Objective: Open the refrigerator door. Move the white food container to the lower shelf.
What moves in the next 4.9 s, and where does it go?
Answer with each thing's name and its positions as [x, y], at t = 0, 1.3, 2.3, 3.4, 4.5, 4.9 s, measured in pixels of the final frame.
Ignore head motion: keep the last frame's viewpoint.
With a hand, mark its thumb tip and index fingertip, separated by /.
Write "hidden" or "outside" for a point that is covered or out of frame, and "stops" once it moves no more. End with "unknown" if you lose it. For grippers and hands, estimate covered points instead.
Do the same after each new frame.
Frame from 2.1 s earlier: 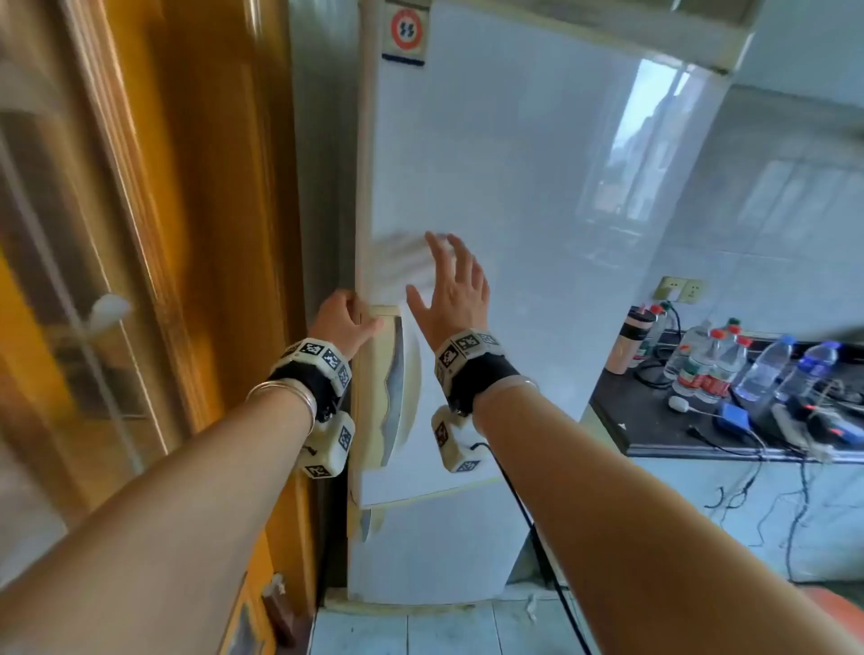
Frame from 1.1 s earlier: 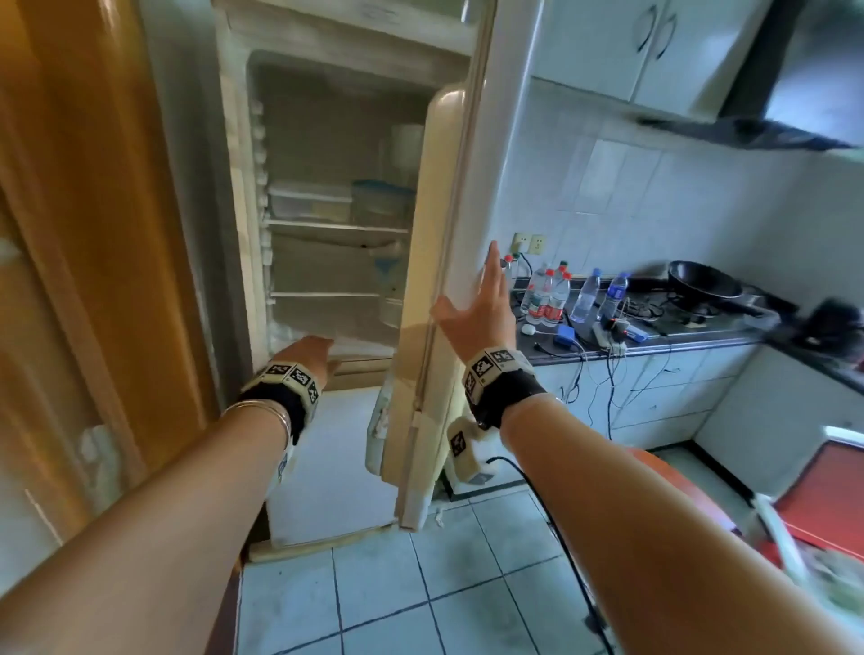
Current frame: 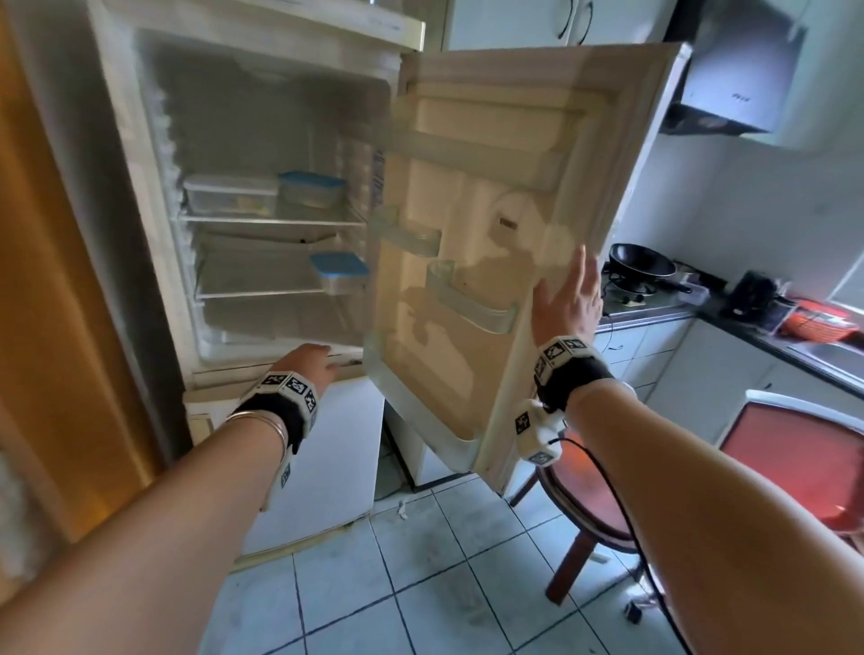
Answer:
white refrigerator door: [493, 257] [461, 237] stops
white food container with label: [232, 196] [232, 196] [238, 194] [256, 196] stops
left hand: [336, 361]/[324, 344] [248, 259]/[243, 252] [210, 185]/[209, 183] [215, 180]/[210, 177] [217, 177]/[216, 183] [228, 184]/[216, 186]
right hand: [544, 278]/[585, 243] [286, 267]/[294, 258] [265, 183]/[278, 183] [284, 186]/[300, 188] [286, 189]/[309, 187] [284, 190]/[311, 191]

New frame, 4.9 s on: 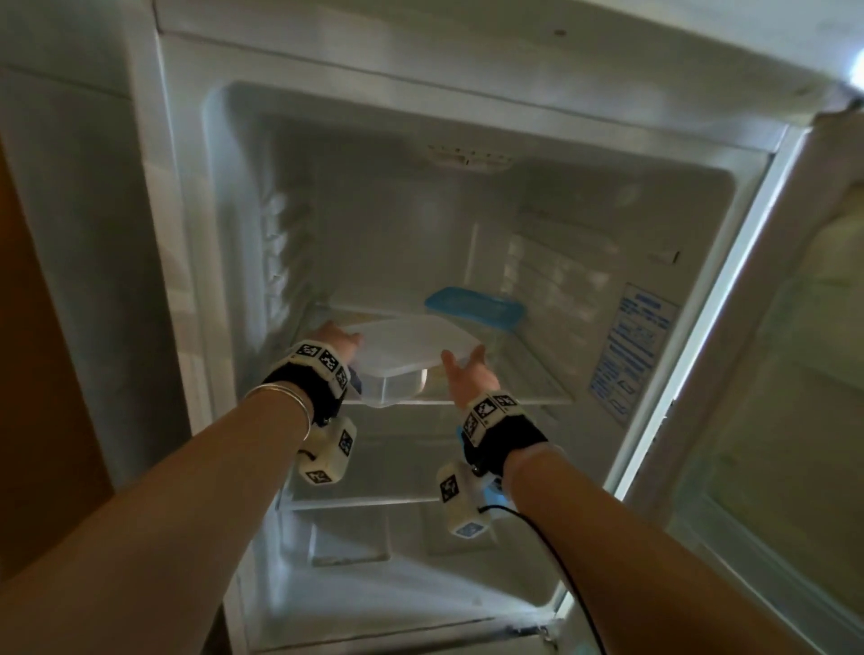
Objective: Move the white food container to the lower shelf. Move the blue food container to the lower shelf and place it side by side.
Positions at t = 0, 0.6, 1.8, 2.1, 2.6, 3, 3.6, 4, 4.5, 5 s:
white food container with label: [402, 355] [374, 373] [382, 501] [375, 502] [359, 457] [352, 452] [346, 449] [341, 449] [352, 454] [352, 454]
left hand: [358, 335]/[337, 332] [326, 355]/[311, 359] [347, 503]/[320, 490] [344, 508]/[321, 501] [337, 459]/[306, 455] [331, 448]/[305, 440] [341, 479]/[320, 441] [336, 471]/[319, 436] [350, 478]/[331, 445] [378, 408]/[364, 379]
right hand: [446, 350]/[485, 344] [401, 356]/[428, 351] [408, 497]/[429, 452] [396, 498]/[420, 460] [389, 459]/[400, 432] [366, 457]/[393, 424] [359, 483]/[390, 432] [351, 480]/[384, 428] [381, 468]/[399, 435] [415, 404]/[420, 398]

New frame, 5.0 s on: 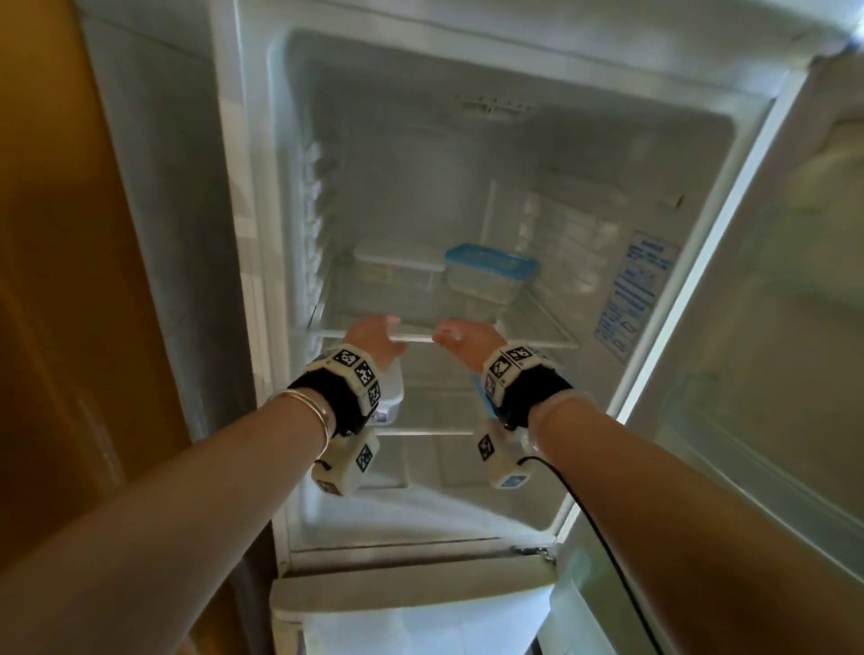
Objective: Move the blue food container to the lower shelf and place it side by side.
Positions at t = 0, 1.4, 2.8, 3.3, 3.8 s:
blue-lidded food container: [489, 273] [492, 262] [511, 282] [515, 287] [515, 287]
left hand: [404, 339]/[391, 315] [474, 257]/[460, 250] [494, 273]/[478, 257] [469, 265]/[456, 258] [390, 266]/[384, 253]
right hand: [436, 336]/[440, 335] [506, 259]/[521, 254] [538, 279]/[547, 288] [509, 240]/[504, 253] [434, 260]/[440, 249]

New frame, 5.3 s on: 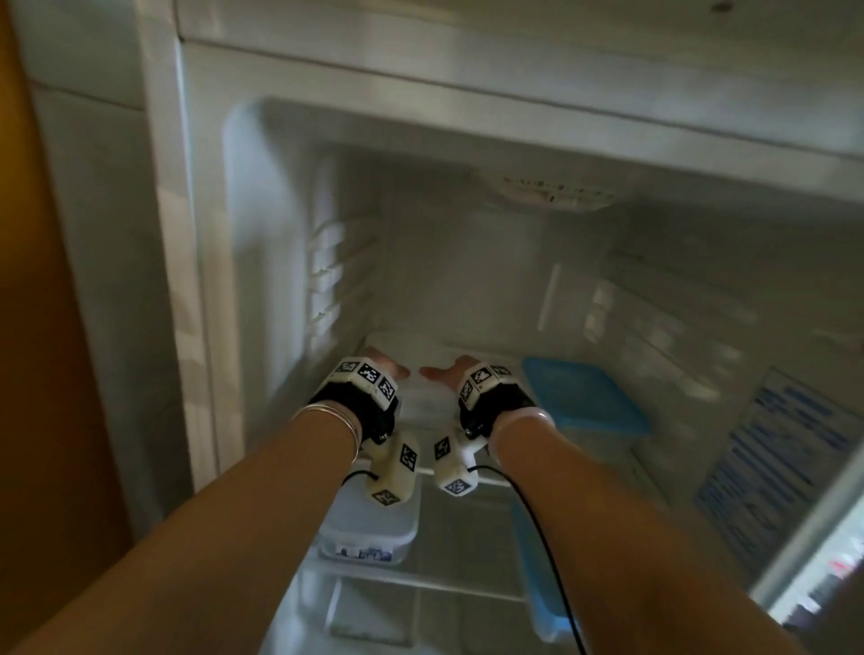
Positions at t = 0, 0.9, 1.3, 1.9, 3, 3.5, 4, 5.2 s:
shallow white food container: [416, 365] [442, 404] [437, 478] [409, 607] [373, 494] [370, 493] [356, 501] [356, 501]
left hand: [403, 378]/[379, 370] [402, 435]/[392, 394] [399, 492]/[387, 443] [364, 624]/[356, 560] [333, 491]/[328, 463] [331, 494]/[330, 459] [385, 523]/[380, 487] [551, 401]/[532, 421]
right hand: [421, 366]/[458, 364] [436, 429]/[496, 423] [438, 504]/[489, 496] [429, 628]/[464, 614] [399, 494]/[423, 474] [391, 499]/[423, 475] [430, 530]/[449, 510] [612, 405]/[624, 416]

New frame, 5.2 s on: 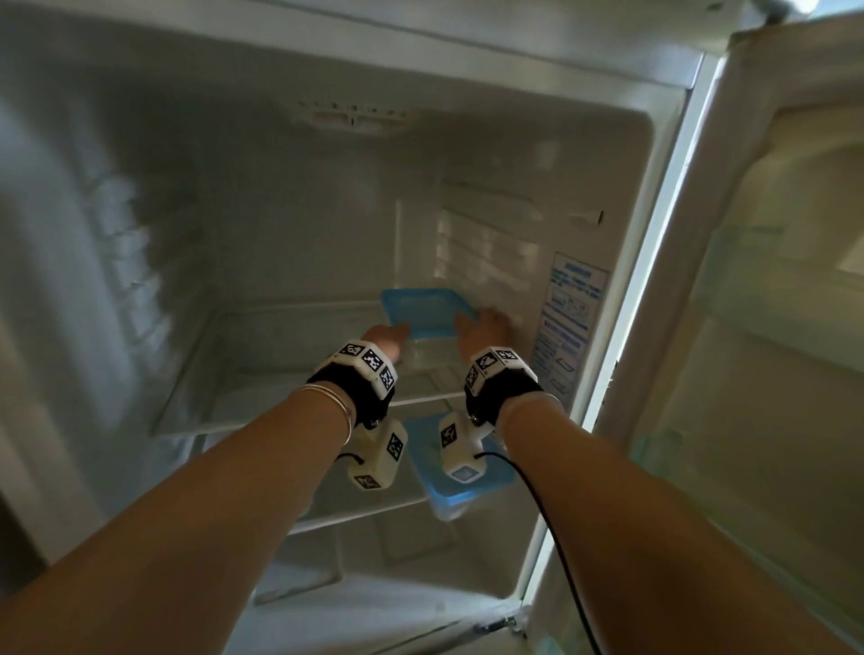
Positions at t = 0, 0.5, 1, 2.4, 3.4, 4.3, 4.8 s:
blue-lidded food container: [429, 321] [414, 329] [403, 347] [365, 489] [358, 487] [354, 451] [356, 450]
left hand: [409, 324]/[399, 347] [383, 331]/[384, 357] [366, 345]/[361, 375] [326, 511]/[328, 515] [341, 519]/[323, 495] [344, 484]/[339, 457] [377, 489]/[373, 460]
right hand: [459, 314]/[473, 322] [436, 320]/[456, 326] [422, 342]/[449, 338] [392, 493]/[418, 473] [378, 504]/[391, 476] [366, 485]/[373, 450] [401, 475]/[410, 447]

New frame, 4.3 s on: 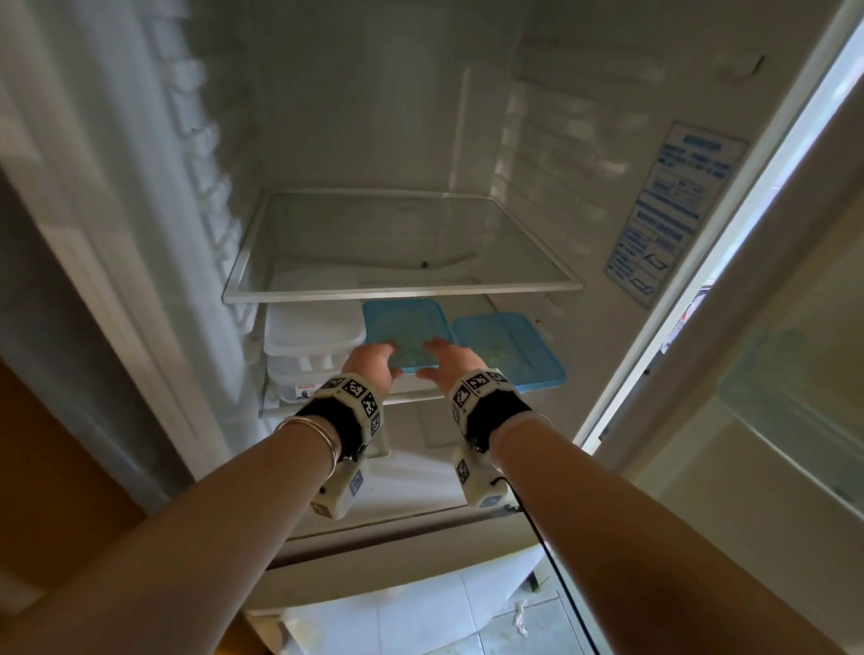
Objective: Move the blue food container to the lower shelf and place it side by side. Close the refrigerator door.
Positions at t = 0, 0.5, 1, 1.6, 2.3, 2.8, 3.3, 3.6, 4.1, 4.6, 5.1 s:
white refrigerator door: [769, 392] [769, 392] [769, 392] [769, 392] [769, 392] [769, 392] [769, 392] [769, 392] [769, 392] outside outside
blue-lidded food container: [508, 352] [508, 352] [510, 357] [492, 333] stops
left hand: [399, 369]/[392, 344] [431, 376]/[426, 350] [462, 374]/[452, 354] [434, 352]/[434, 338] [417, 368]/[417, 352] [424, 533]/[419, 495] outside outside outside outside outside
right hand: [420, 371]/[426, 340] [456, 365]/[464, 341] [498, 397]/[502, 359] [480, 365]/[480, 335] [478, 390]/[486, 359] [485, 553]/[495, 511] outside outside outside outside unknown

